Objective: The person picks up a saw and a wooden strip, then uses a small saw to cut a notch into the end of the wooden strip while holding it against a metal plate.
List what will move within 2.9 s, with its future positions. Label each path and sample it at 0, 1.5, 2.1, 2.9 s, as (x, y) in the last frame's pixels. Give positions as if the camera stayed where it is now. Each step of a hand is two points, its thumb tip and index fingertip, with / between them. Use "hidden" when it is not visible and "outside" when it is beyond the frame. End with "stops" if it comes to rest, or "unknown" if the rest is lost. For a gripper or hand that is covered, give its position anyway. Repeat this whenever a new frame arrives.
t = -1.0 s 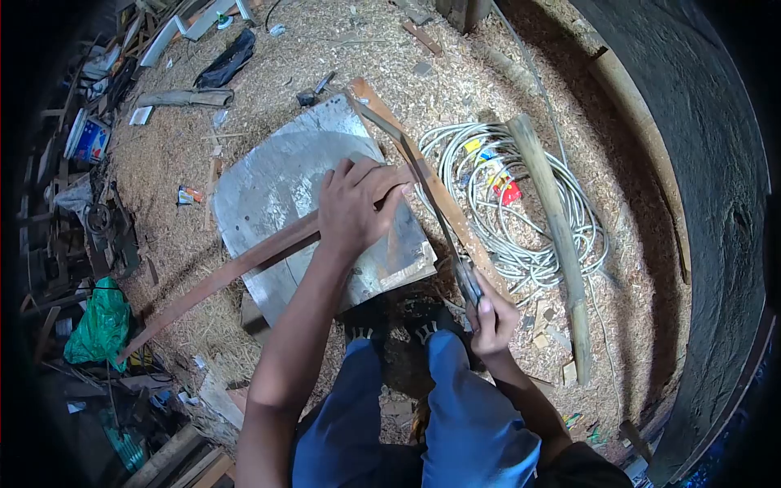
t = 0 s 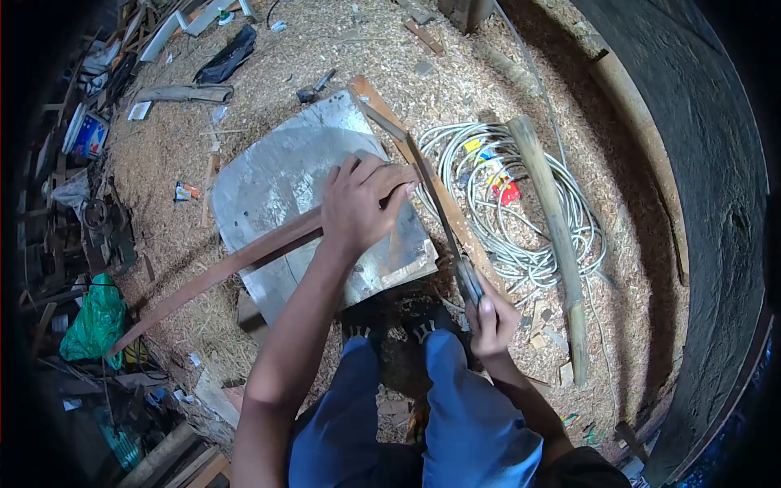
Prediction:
right hand: (484, 297)/(476, 268) (482, 303)/(475, 272) (498, 308)/(489, 278) (488, 313)/(481, 284)

